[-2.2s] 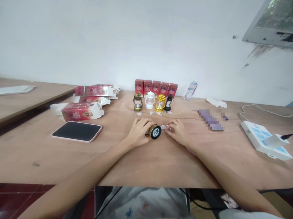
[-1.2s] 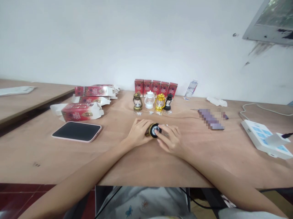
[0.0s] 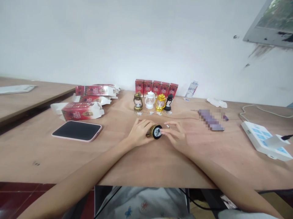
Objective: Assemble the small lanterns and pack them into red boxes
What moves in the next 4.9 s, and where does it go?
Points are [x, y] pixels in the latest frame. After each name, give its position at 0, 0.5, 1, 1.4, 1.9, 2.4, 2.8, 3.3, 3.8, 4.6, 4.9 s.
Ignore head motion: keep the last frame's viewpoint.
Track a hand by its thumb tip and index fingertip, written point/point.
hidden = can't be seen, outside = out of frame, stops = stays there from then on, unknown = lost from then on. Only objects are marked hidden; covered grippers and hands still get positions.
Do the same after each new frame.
small bronze lantern: [154, 131] [155, 135] [155, 135] [155, 136] [156, 137] [155, 138] [155, 137] [153, 130] stops
small white battery cover: [160, 131] [159, 136] [159, 136] [159, 138] [159, 138] [159, 138] [159, 138] [156, 131] [157, 132] stops
left hand: [156, 135]/[156, 126] [156, 137]/[158, 129] [156, 137]/[158, 130] [155, 138]/[158, 130] [156, 138]/[158, 131] [156, 139]/[158, 132] [155, 139]/[158, 132] [154, 134]/[154, 125] stops
right hand: [165, 131]/[161, 131] [164, 132]/[160, 134] [164, 133]/[159, 136] [162, 135]/[161, 136] [161, 136]/[158, 132] [162, 138]/[157, 131] [163, 137]/[157, 132] [170, 124]/[167, 124] [170, 128]/[169, 127] [173, 127]/[173, 128] [173, 126]/[174, 127]

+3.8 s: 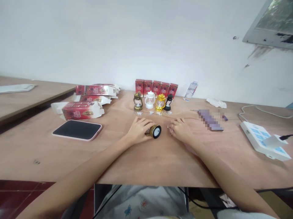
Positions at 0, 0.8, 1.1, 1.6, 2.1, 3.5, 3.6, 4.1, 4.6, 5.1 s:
small bronze lantern: [153, 131] [153, 131] [153, 131] [153, 131] [154, 131] [139, 113] [140, 114] [147, 117] [147, 119] [149, 119]
thin wire lantern handle: [167, 132] [167, 132] [167, 132] [167, 132] hidden [156, 135] [154, 136] [158, 131] [160, 129] [161, 128]
small white battery cover: [157, 132] [157, 132] [157, 132] [157, 132] [157, 133] [136, 107] [134, 108] hidden hidden hidden
left hand: [154, 135]/[155, 125] [154, 134]/[155, 126] [154, 134]/[155, 126] [154, 134]/[155, 126] [155, 135]/[156, 126] [145, 113]/[141, 109] [142, 112]/[140, 109] [145, 115]/[147, 112] stops
right hand: [170, 128]/[169, 127] [172, 126]/[173, 128] [173, 126]/[174, 127] [167, 131]/[165, 132] [163, 137]/[160, 137] [159, 136]/[160, 138] [157, 137]/[158, 140] [165, 127]/[164, 130] [167, 125]/[166, 129] [167, 124]/[166, 127]

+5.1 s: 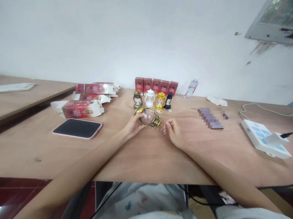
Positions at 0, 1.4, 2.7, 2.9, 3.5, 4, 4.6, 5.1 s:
small bronze lantern: [148, 117] [149, 117] [151, 124] [151, 124] [150, 125] [150, 122] [151, 122] [150, 119]
thin wire lantern handle: [160, 127] [162, 126] [160, 135] [160, 135] [160, 136] [160, 133] [163, 133] [163, 128]
left hand: [145, 114]/[148, 111] [147, 114]/[147, 111] [151, 119]/[152, 116] [152, 120]/[152, 116] [150, 122]/[151, 119] [150, 121]/[150, 114] [151, 120]/[149, 114] [148, 116]/[149, 114]
right hand: [167, 123]/[166, 125] [167, 126]/[168, 125] [161, 134]/[163, 136] [160, 133]/[163, 136] [160, 134]/[163, 135] [162, 128]/[165, 131] [163, 125]/[165, 130] [166, 122]/[168, 131]

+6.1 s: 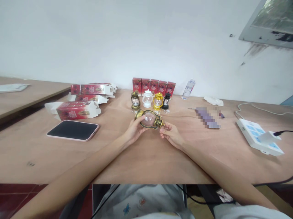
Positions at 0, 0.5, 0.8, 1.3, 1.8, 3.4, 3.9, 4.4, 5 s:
small bronze lantern: [149, 119] [149, 119] [148, 118] [150, 124] [157, 128] [176, 114] stops
red cardboard lantern box: [75, 110] [75, 110] [75, 110] [75, 110] [75, 110] hidden [149, 127] [147, 126] [144, 126]
left hand: [146, 116]/[149, 115] [145, 115]/[149, 115] [147, 116]/[146, 113] [151, 130]/[147, 123] [159, 138]/[154, 127] unknown
right hand: [159, 131]/[167, 129] [158, 130]/[168, 127] [159, 127]/[167, 123] [163, 136]/[161, 133] [157, 132]/[158, 121] [159, 136]/[165, 120] [169, 127]/[168, 129] [166, 128]/[161, 124] [164, 127]/[159, 123]

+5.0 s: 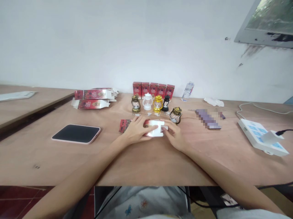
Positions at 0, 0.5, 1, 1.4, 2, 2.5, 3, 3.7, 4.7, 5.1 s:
small bronze lantern: [175, 116] [175, 116] [175, 116] [175, 116] [175, 116] [175, 116] [175, 116] [175, 116] [182, 107] [158, 106]
red cardboard lantern box: [144, 128] [145, 128] [144, 129] [143, 130] [145, 132] [144, 131] [144, 130] [155, 122] [152, 124] [152, 125]
left hand: [153, 136]/[157, 126] [152, 135]/[156, 127] [156, 136]/[158, 124] [154, 136]/[154, 128] [155, 140]/[158, 134] [156, 139]/[156, 133] [158, 141]/[157, 131] [160, 144]/[160, 127] [155, 133]/[143, 116] unknown
right hand: [164, 128]/[159, 125] [162, 130]/[159, 123] [165, 129]/[163, 125] [163, 130]/[160, 125] [160, 138]/[163, 133] [159, 136]/[162, 132] [158, 134]/[160, 131] [157, 140]/[158, 126] [178, 111]/[194, 97] [159, 105]/[166, 89]

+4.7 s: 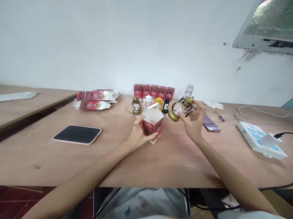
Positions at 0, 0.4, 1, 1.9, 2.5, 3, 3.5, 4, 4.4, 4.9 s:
small bronze lantern: [182, 109] [159, 108] [156, 115] hidden hidden hidden hidden hidden hidden hidden
red cardboard lantern box: [152, 125] [153, 126] [153, 129] [155, 131] [153, 129] [182, 108] [174, 102] [176, 98] stops
right hand: [179, 113]/[193, 99] [160, 107]/[167, 91] [158, 122]/[153, 113] [156, 126]/[145, 115] [156, 131]/[147, 118] [184, 107]/[181, 99] [175, 102]/[173, 93] [176, 99]/[176, 92] [174, 98]/[182, 91] [166, 108]/[167, 102]

